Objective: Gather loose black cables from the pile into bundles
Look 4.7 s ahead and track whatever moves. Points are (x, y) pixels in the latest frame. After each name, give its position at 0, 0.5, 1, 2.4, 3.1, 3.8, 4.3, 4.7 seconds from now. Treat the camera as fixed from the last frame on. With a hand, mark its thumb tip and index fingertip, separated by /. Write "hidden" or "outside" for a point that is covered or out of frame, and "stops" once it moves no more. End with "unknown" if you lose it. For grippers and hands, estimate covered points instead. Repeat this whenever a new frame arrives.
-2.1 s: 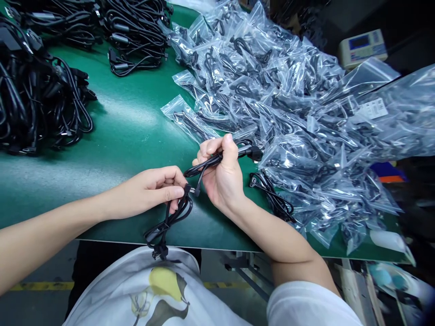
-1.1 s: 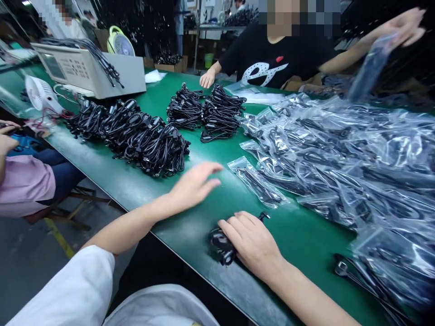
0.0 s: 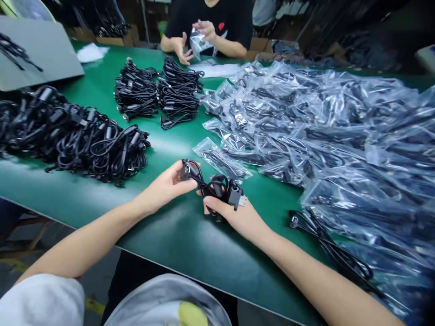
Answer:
bundle of black cables: (223, 195) (219, 202) (210, 207) (239, 180) (244, 184) (233, 193) (220, 200) (219, 202)
coiled black cable: (199, 181) (202, 179) (194, 181) (225, 183) hidden hidden hidden hidden
coiled black cable: hidden hidden hidden hidden hidden (181, 166) (202, 200) (199, 202)
left hand: (201, 183)/(198, 169) (187, 170)/(194, 161) (194, 176)/(185, 164) (213, 210)/(209, 207) (199, 196)/(197, 197) (177, 166)/(181, 159) (199, 182)/(194, 178) (199, 183)/(192, 179)
right hand: (203, 199)/(205, 210) (215, 200)/(208, 200) (213, 199)/(203, 196) (224, 174)/(223, 166) (226, 180)/(226, 173) (216, 184)/(217, 185) (200, 198)/(204, 197) (199, 202)/(204, 202)

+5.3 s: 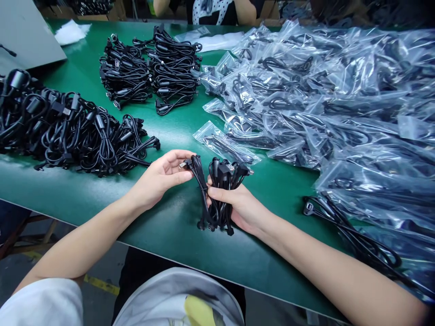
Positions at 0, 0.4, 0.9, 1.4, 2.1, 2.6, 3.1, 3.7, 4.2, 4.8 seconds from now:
bundle of black cables: (223, 192) (219, 194) (225, 182) (245, 168) (235, 181) (224, 184) (217, 195) (220, 193) (220, 198) (214, 203)
coiled black cable: (203, 188) (206, 191) (210, 183) (227, 166) hidden hidden hidden hidden hidden hidden
coiled black cable: hidden hidden (143, 163) (143, 163) (163, 172) (176, 182) (197, 192) (198, 192) (196, 199) (205, 209)
left hand: (197, 174)/(195, 157) (195, 171)/(193, 160) (201, 179)/(197, 168) (208, 200)/(205, 196) (180, 191)/(186, 170) (181, 160)/(181, 162) (186, 157)/(193, 161) (193, 172)/(186, 159) (192, 168)/(186, 161) (200, 184)/(202, 170)
right hand: (205, 192)/(208, 186) (206, 187)/(203, 186) (211, 181)/(210, 174) (224, 169)/(231, 165) (220, 174)/(218, 169) (210, 185)/(208, 174) (199, 201)/(203, 193) (200, 198)/(205, 191) (200, 203)/(207, 198) (196, 206)/(199, 186)

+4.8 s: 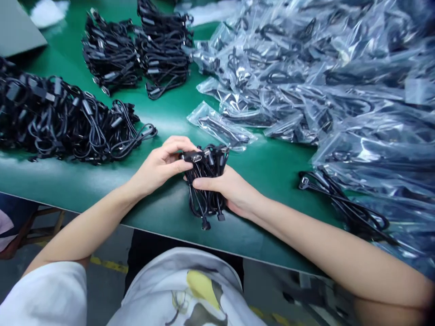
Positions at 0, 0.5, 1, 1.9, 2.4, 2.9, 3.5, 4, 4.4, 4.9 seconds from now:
bundle of black cables: (209, 181) (230, 151) (234, 148) (210, 183) (207, 187) (208, 177) (216, 172) (203, 176) (193, 93) (161, 51)
coiled black cable: (198, 186) (216, 151) (215, 148) hidden hidden hidden hidden hidden hidden hidden
left hand: (194, 164)/(195, 150) (207, 198)/(197, 189) (209, 195)/(200, 197) (191, 162)/(194, 140) (187, 159)/(190, 155) (180, 151)/(194, 146) (184, 155)/(189, 155) (178, 153)/(180, 145) (147, 132)/(141, 114) (170, 149)/(176, 139)
right hand: (191, 185)/(194, 167) (215, 148)/(220, 143) (215, 149)/(217, 139) (194, 180)/(190, 170) (190, 186)/(186, 173) (193, 178)/(197, 167) (198, 170)/(202, 163) (186, 174)/(189, 168) (177, 111)/(173, 98) (153, 65)/(150, 22)

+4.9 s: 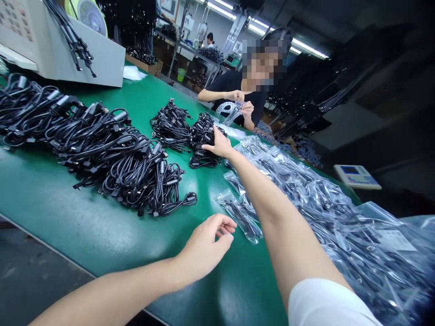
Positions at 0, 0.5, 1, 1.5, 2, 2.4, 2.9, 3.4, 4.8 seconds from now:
bundle of black cables: hidden hidden (174, 194) (233, 230) (260, 260) (249, 263) (249, 261) (246, 267) (284, 258)
left hand: (228, 235)/(235, 228) (193, 191)/(192, 170) (169, 202)/(172, 188) (236, 246)/(232, 234) (254, 254)/(249, 238) (253, 257)/(242, 251) (256, 269)/(253, 250) (253, 259)/(257, 255) (255, 283)/(246, 269)
right hand: (203, 146)/(213, 126) (203, 238)/(200, 229) (226, 262)/(220, 257) (246, 266)/(230, 238) (263, 275)/(251, 276) (243, 278)/(244, 284) (242, 275)/(247, 284) (237, 278)/(244, 287) (293, 262)/(287, 258)

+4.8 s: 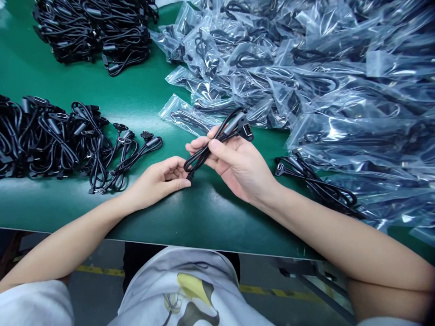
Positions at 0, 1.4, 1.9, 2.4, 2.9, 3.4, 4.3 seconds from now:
bundle of black cables: (216, 142) (227, 148) (201, 179) (202, 180) (203, 180) (202, 180) (202, 175)
coiled black cable: (135, 159) (141, 144) (176, 172) (177, 175) (177, 172) (177, 173) (174, 160)
left hand: (194, 183)/(190, 174) (157, 154)/(155, 138) (173, 159)/(169, 152) (172, 161)/(163, 148) (169, 157)/(161, 146) (168, 158)/(159, 142) (158, 148)/(166, 139)
right hand: (206, 141)/(211, 140) (199, 150)/(206, 147) (179, 179)/(173, 180) (179, 182)/(179, 189) (179, 180)/(179, 186) (178, 182)/(179, 186) (185, 180)/(185, 179)

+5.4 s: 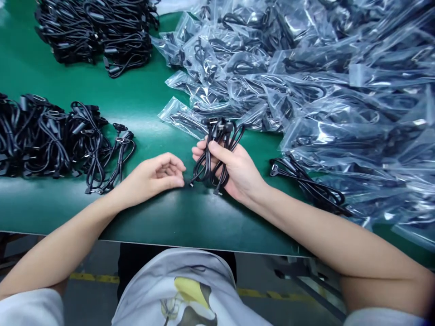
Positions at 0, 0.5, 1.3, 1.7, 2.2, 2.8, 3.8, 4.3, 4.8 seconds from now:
bundle of black cables: (221, 154) (224, 149) (223, 162) (214, 171) (208, 173) (207, 176) (202, 183) (201, 185) (199, 187)
coiled black cable: (119, 158) (119, 158) (119, 158) (117, 155) (179, 179) (182, 180) (170, 169) (169, 174) (167, 175)
left hand: (186, 179)/(184, 169) (192, 181)/(189, 185) (175, 170)/(176, 163) (133, 149)/(128, 139) (169, 160)/(151, 154) (163, 148)/(170, 154) (160, 146)/(169, 152) (170, 174)/(165, 164) (173, 175)/(173, 156)
right hand: (203, 140)/(202, 144) (208, 134)/(207, 139) (199, 161)/(201, 150) (188, 171)/(186, 169) (183, 173)/(178, 170) (183, 179)/(177, 178) (180, 189)/(188, 190) (180, 200)/(188, 193) (181, 200)/(187, 193)

